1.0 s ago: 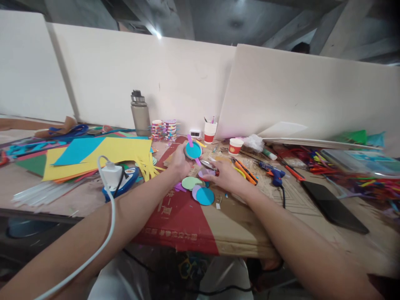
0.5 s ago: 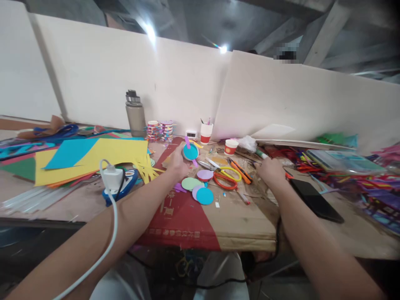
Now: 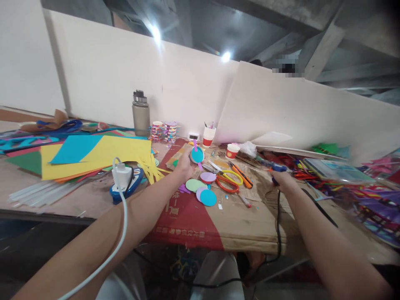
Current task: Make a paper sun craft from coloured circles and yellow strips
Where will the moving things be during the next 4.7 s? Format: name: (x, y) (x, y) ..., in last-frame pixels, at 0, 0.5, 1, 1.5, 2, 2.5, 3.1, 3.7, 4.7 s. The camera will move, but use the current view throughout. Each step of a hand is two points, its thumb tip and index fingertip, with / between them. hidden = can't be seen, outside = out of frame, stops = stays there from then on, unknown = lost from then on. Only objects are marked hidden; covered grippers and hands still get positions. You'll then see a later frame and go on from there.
blue hot glue gun: (277, 167) (247, 142) (228, 154) (230, 154) (229, 155) (229, 155) (228, 156) (233, 154) (230, 155)
left hand: (193, 147)/(198, 148) (191, 144)/(196, 147) (195, 144)/(202, 149) (195, 145)/(201, 148) (193, 143)/(198, 145) (195, 144)/(197, 146) (194, 143)/(197, 144) (197, 146)/(206, 150) (197, 145)/(211, 149)
right hand: (268, 172)/(267, 171) (238, 152)/(241, 147) (221, 162)/(220, 153) (224, 162)/(222, 154) (223, 163)/(222, 157) (223, 163)/(222, 158) (222, 164)/(221, 161) (225, 161)/(224, 156) (222, 163)/(222, 162)

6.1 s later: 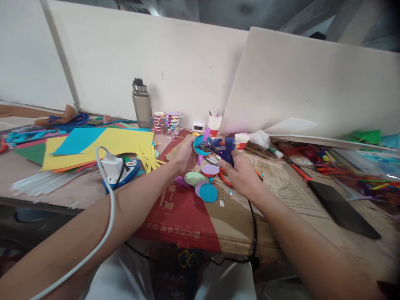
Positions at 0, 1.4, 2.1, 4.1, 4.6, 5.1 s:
lilac paper circle: (210, 169) (210, 169) (210, 169) (210, 169) (212, 163) (215, 157)
blue hot glue gun: (224, 147) (232, 142) (227, 145) (282, 171) (286, 175) (286, 175)
left hand: (201, 136)/(211, 137) (203, 139)/(217, 139) (204, 138)/(216, 137) (193, 135)/(202, 133) (192, 134)/(200, 134) (193, 132)/(199, 133)
right hand: (220, 159)/(218, 151) (225, 152)/(226, 145) (221, 157)/(220, 147) (282, 171)/(287, 176) (202, 170)/(210, 164) (209, 162)/(215, 152)

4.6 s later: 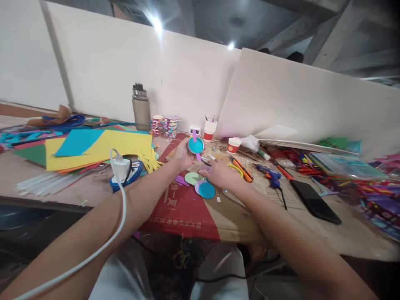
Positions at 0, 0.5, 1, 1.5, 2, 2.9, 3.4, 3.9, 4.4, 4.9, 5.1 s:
short paper cup with teal disc and purple tabs: (196, 146) (197, 144) (211, 148) (213, 148) (213, 149) (211, 150) (209, 152) (212, 156) (210, 157) (203, 150) (202, 151)
lilac paper circle: (210, 164) (212, 159) (219, 148) (219, 149) (217, 149) (212, 149) (210, 150) (213, 154) (211, 155) (204, 148) (203, 148)
left hand: (192, 138)/(199, 138) (193, 137)/(199, 137) (208, 142)/(216, 142) (211, 146)/(215, 138) (211, 148)/(216, 139) (210, 147)/(214, 143) (208, 147)/(212, 145) (215, 153)/(213, 153) (213, 155)/(210, 153) (203, 145)/(204, 146) (203, 145)/(204, 145)
right hand: (200, 171)/(207, 165) (207, 163)/(211, 154) (213, 154)/(220, 140) (213, 155)/(220, 138) (213, 157)/(219, 137) (211, 157)/(218, 138) (217, 149)/(214, 152) (214, 155)/(216, 156) (213, 156)/(215, 158) (220, 149)/(213, 157) (217, 153)/(215, 157)

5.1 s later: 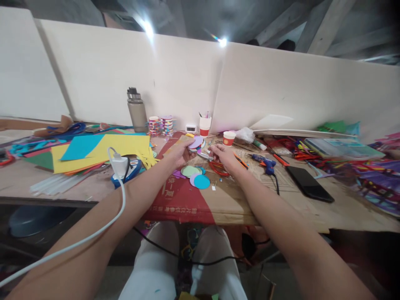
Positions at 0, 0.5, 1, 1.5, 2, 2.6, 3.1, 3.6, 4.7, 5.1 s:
left hand: (196, 139)/(197, 139) (201, 143)/(201, 143) (202, 144)/(203, 144) (203, 147)/(204, 145) (200, 144)/(202, 141) stops
right hand: (209, 146)/(209, 150) (206, 151)/(208, 145) (205, 153)/(205, 145) (206, 155)/(205, 145) (206, 152)/(204, 145) (207, 153)/(204, 144) (207, 153)/(205, 144) (207, 152)/(205, 144) (206, 153)/(205, 143) (204, 155)/(205, 142)

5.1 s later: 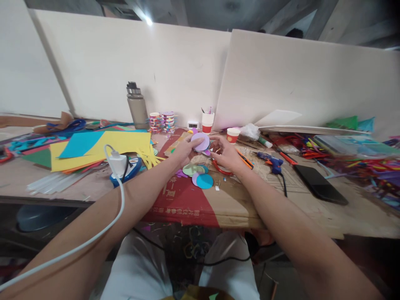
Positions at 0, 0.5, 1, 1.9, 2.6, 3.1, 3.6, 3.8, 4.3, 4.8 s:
short paper cup with teal disc and purple tabs: (200, 144) (204, 144) (207, 143) (205, 143) (208, 144) (207, 143) (202, 141) (206, 145) stops
lilac paper circle: (200, 142) (205, 144) (209, 143) (209, 143) (210, 144) (210, 143) (201, 138) (206, 143) (208, 146) (209, 147)
right hand: (207, 153)/(207, 139) (205, 154)/(210, 132) (205, 154)/(210, 134) (206, 153)/(213, 134) (208, 152)/(211, 135) (206, 152)/(210, 133) (218, 137)/(216, 140) (211, 143)/(211, 144) (210, 147)/(211, 147) (210, 148)/(213, 148)

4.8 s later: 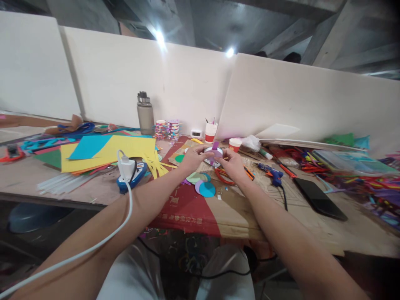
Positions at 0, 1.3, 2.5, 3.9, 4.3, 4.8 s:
left hand: (216, 154)/(215, 152) (210, 146)/(210, 151) (214, 150)/(211, 154) (212, 147)/(212, 153) (212, 148)/(212, 154) (209, 143)/(208, 152)
right hand: (214, 157)/(217, 157) (221, 149)/(217, 162) (214, 155)/(218, 160) stops

